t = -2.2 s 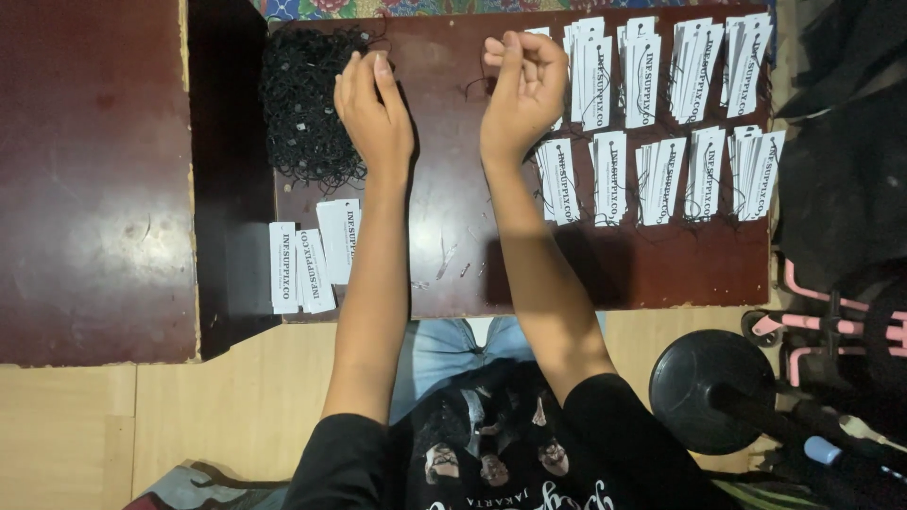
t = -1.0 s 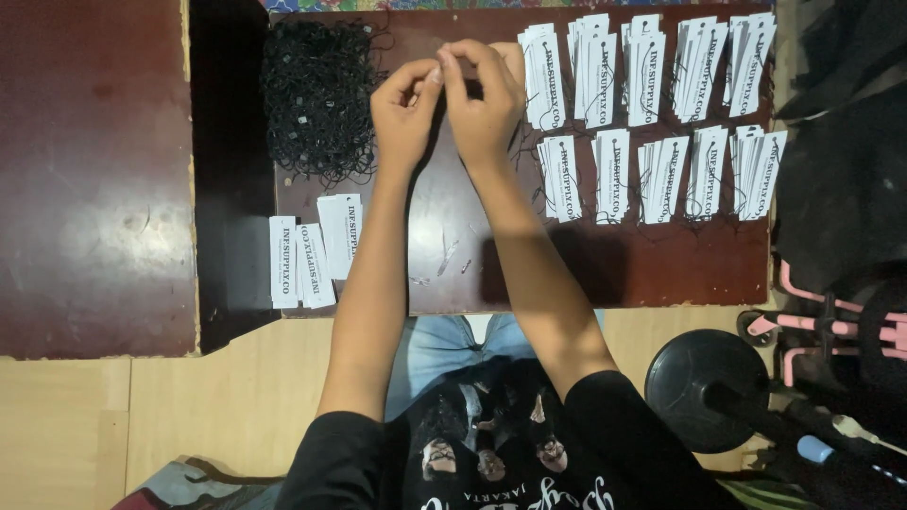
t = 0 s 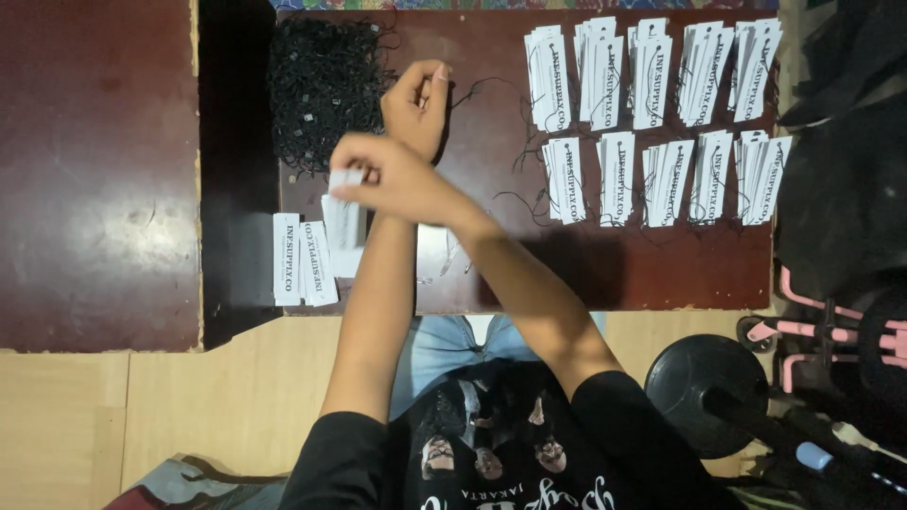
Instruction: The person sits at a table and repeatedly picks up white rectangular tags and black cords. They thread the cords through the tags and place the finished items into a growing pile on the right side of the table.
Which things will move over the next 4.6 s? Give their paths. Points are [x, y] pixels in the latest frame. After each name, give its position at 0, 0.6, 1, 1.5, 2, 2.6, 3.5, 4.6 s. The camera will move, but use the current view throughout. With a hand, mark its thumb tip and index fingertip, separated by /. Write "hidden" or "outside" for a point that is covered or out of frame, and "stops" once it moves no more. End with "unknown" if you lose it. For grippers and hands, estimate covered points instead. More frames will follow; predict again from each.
white printed tag: [347, 205] [484, 93] [464, 81] [460, 79] [464, 98] [435, 82] [506, 104] [562, 180]
thin black cord: [482, 82] [459, 82] [457, 77] [453, 72] [449, 66] [411, 58] [470, 88] [526, 154]
left hand: [455, 75]/[445, 66] [447, 68]/[457, 67] [450, 74]/[462, 66] [445, 71]/[459, 64] [439, 69]/[449, 72] [397, 58]/[399, 51] [363, 55]/[388, 47] [349, 63]/[371, 51]
right hand: [336, 190]/[338, 175] [487, 69]/[478, 35] [467, 68]/[460, 37] [460, 68]/[449, 55] [470, 65]/[463, 67] [499, 74]/[506, 71] [506, 142]/[516, 130] [551, 200]/[575, 199]

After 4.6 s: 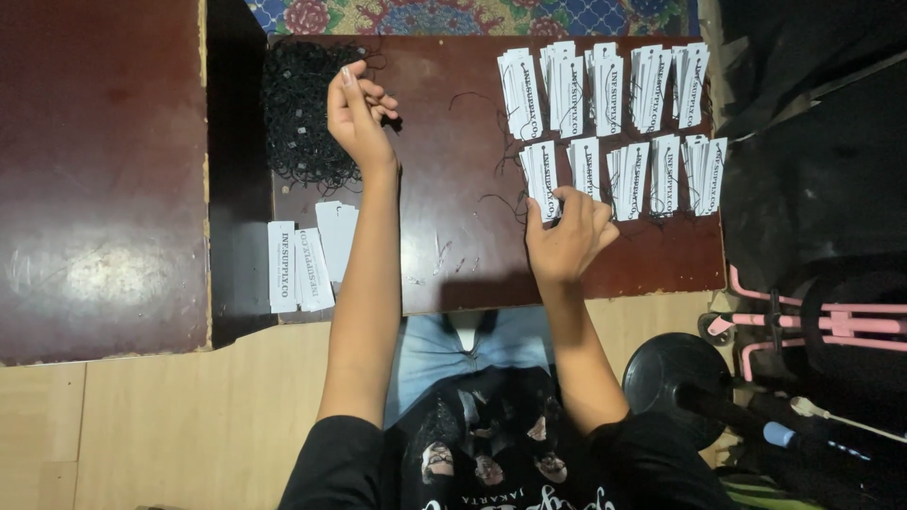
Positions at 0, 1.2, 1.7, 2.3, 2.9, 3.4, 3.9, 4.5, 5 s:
white printed tag: [337, 241] [337, 241] [337, 241] [337, 241] [337, 241] [337, 241] [337, 241] [334, 242] [388, 157]
thin black cord: [471, 96] [456, 95] [437, 97] [429, 117] [463, 98] [442, 102] [461, 96] stops
left hand: [346, 77]/[365, 67] [360, 77]/[366, 67] [427, 83]/[427, 111] [391, 77]/[393, 75] [324, 82]/[337, 89] [421, 84]/[426, 89] [441, 95]/[435, 102] [436, 92]/[433, 98] [435, 90]/[433, 93]
right hand: [532, 199]/[553, 197] [407, 119]/[412, 117] [439, 111]/[438, 109] [449, 116]/[445, 130] [474, 103]/[469, 121] [434, 99]/[441, 102] [330, 229]/[339, 199] [338, 226]/[336, 206] [378, 151]/[369, 135]

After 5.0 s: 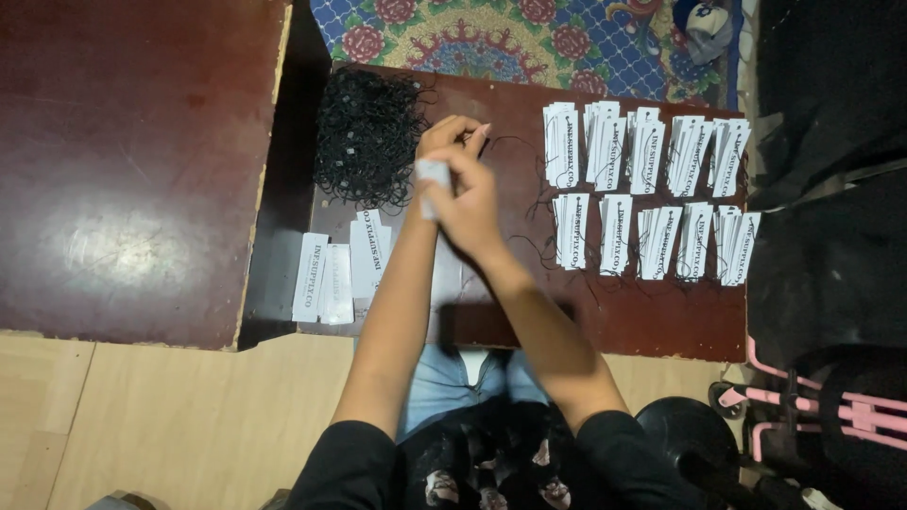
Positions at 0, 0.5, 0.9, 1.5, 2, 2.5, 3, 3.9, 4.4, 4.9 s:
white printed tag: [434, 187] [507, 155] [513, 142] [510, 142] [508, 142] [505, 153] [495, 153] [479, 142] [488, 138] [483, 135]
thin black cord: [510, 139] [493, 133] [499, 136] hidden hidden hidden [490, 127] [467, 119] [476, 118] [477, 123]
left hand: [485, 129]/[483, 132] [482, 119]/[489, 124] [492, 124]/[496, 127] [504, 136]/[513, 135] [500, 133]/[510, 133] [503, 140]/[517, 142] [478, 117]/[482, 132] [459, 115]/[461, 123] [468, 118]/[471, 122] [460, 117]/[465, 121]
right hand: [425, 180]/[420, 164] [510, 149]/[503, 115] [505, 143]/[513, 111] [507, 140]/[511, 120] [511, 139]/[504, 126] [508, 144]/[508, 143] [508, 145]/[508, 150] [477, 166]/[484, 148] [487, 160]/[490, 139] [481, 155]/[488, 139]

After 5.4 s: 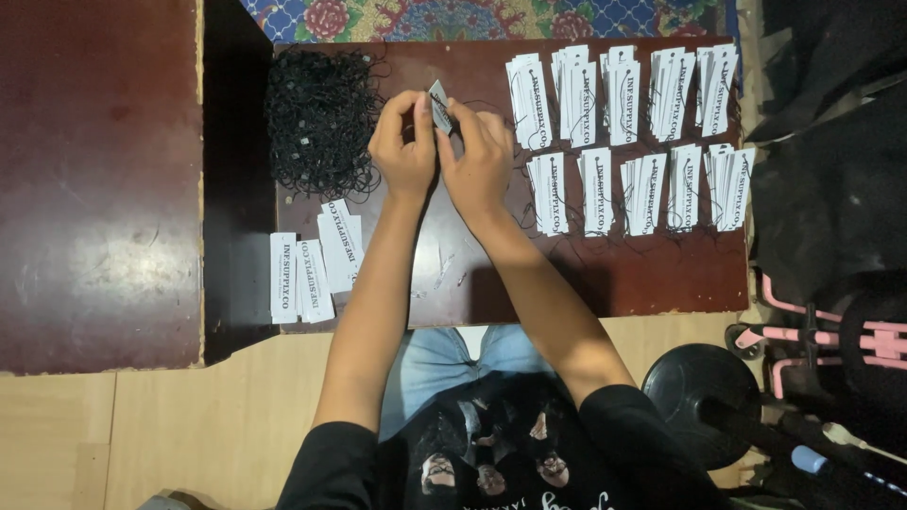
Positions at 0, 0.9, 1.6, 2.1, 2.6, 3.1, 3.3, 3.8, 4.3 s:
white printed tag: [441, 109] [532, 97] stops
thin black cord: [469, 103] [477, 104] [515, 103] stops
left hand: [420, 102]/[423, 99] [396, 87]/[411, 93] [419, 107]/[415, 84] [418, 108]/[426, 88] [400, 106]/[397, 82] [394, 99]/[381, 88] [381, 98]/[383, 82] [361, 83]/[356, 58] [386, 97]/[372, 79]
right hand: [441, 129]/[449, 107] [530, 114]/[542, 108] [438, 133]/[441, 139] [443, 134]/[439, 123] [443, 140]/[437, 124] [440, 141]/[435, 128] stops

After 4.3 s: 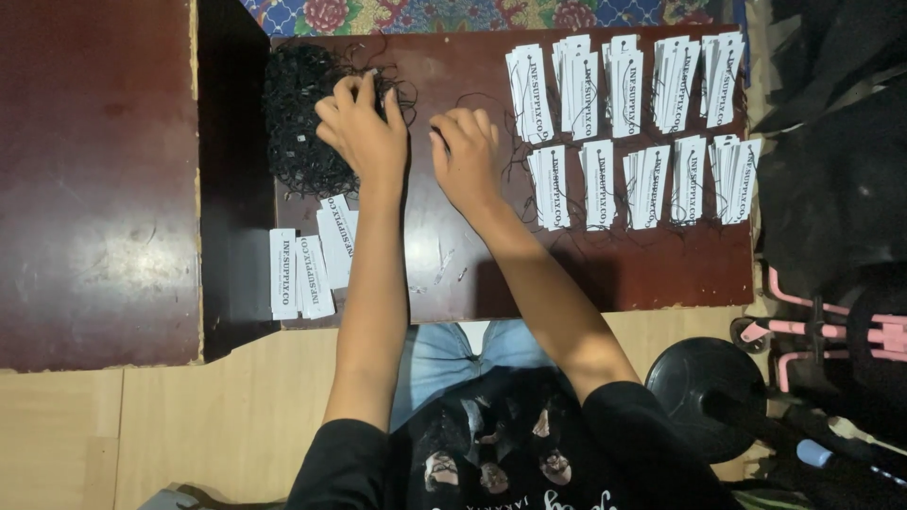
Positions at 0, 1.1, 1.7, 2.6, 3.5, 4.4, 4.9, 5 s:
white printed tag: [339, 235] [339, 235] [339, 235] [339, 235] [339, 235] [363, 203] [444, 116] [443, 113]
thin black cord: hidden [406, 90] [410, 85] [444, 107] [475, 99] [467, 98] [453, 114] [451, 118]
left hand: [384, 92]/[370, 73] [380, 94]/[384, 85] [398, 99]/[401, 103] [434, 94]/[447, 115] [448, 105]/[449, 113] [441, 102]/[442, 98] [428, 104]/[441, 97] [429, 105]/[443, 94]
right hand: [437, 135]/[431, 125] [436, 135]/[430, 127] [437, 133]/[431, 121] [455, 122]/[451, 126] [397, 166]/[397, 170] [357, 205]/[361, 188] [460, 123]/[443, 106] [461, 127]/[445, 111]

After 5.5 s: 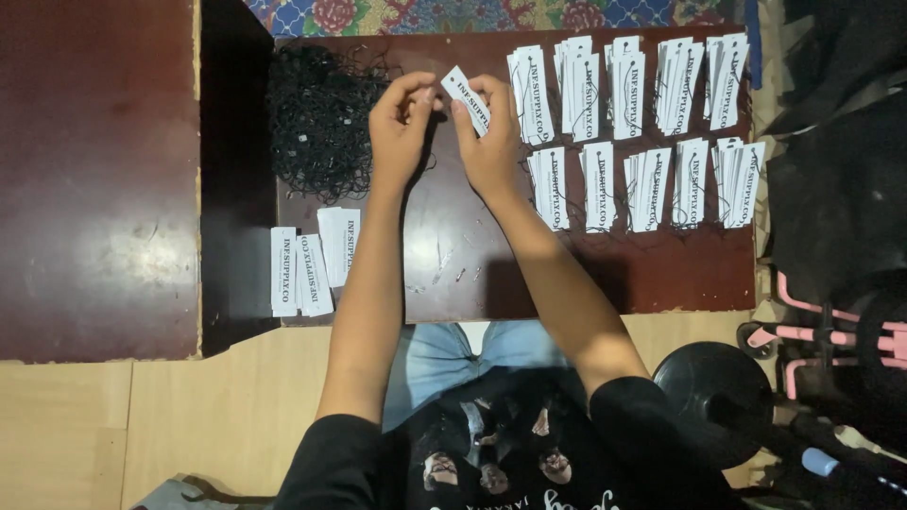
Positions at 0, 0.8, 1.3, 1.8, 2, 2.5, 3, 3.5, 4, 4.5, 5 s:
white printed tag: [466, 101] [450, 104] [450, 108] [458, 116] [457, 117] [452, 103] [445, 104] [444, 105] [445, 106] [448, 107] [458, 116]
thin black cord: [432, 135] [431, 148] [432, 148] [431, 149] [431, 149] [448, 151] stops
left hand: [429, 94]/[434, 81] [434, 100]/[421, 73] [434, 100]/[418, 64] [439, 103]/[426, 69] [438, 102]/[425, 73] [427, 93]/[431, 83] [432, 96]/[432, 83] [431, 95]/[431, 86] [438, 96]/[440, 97] stops
right hand: [462, 102]/[468, 87] [452, 111]/[444, 85] [453, 113]/[444, 91] [451, 112]/[449, 91] [447, 115]/[445, 93] [459, 109]/[453, 88] [454, 112]/[450, 90] stops

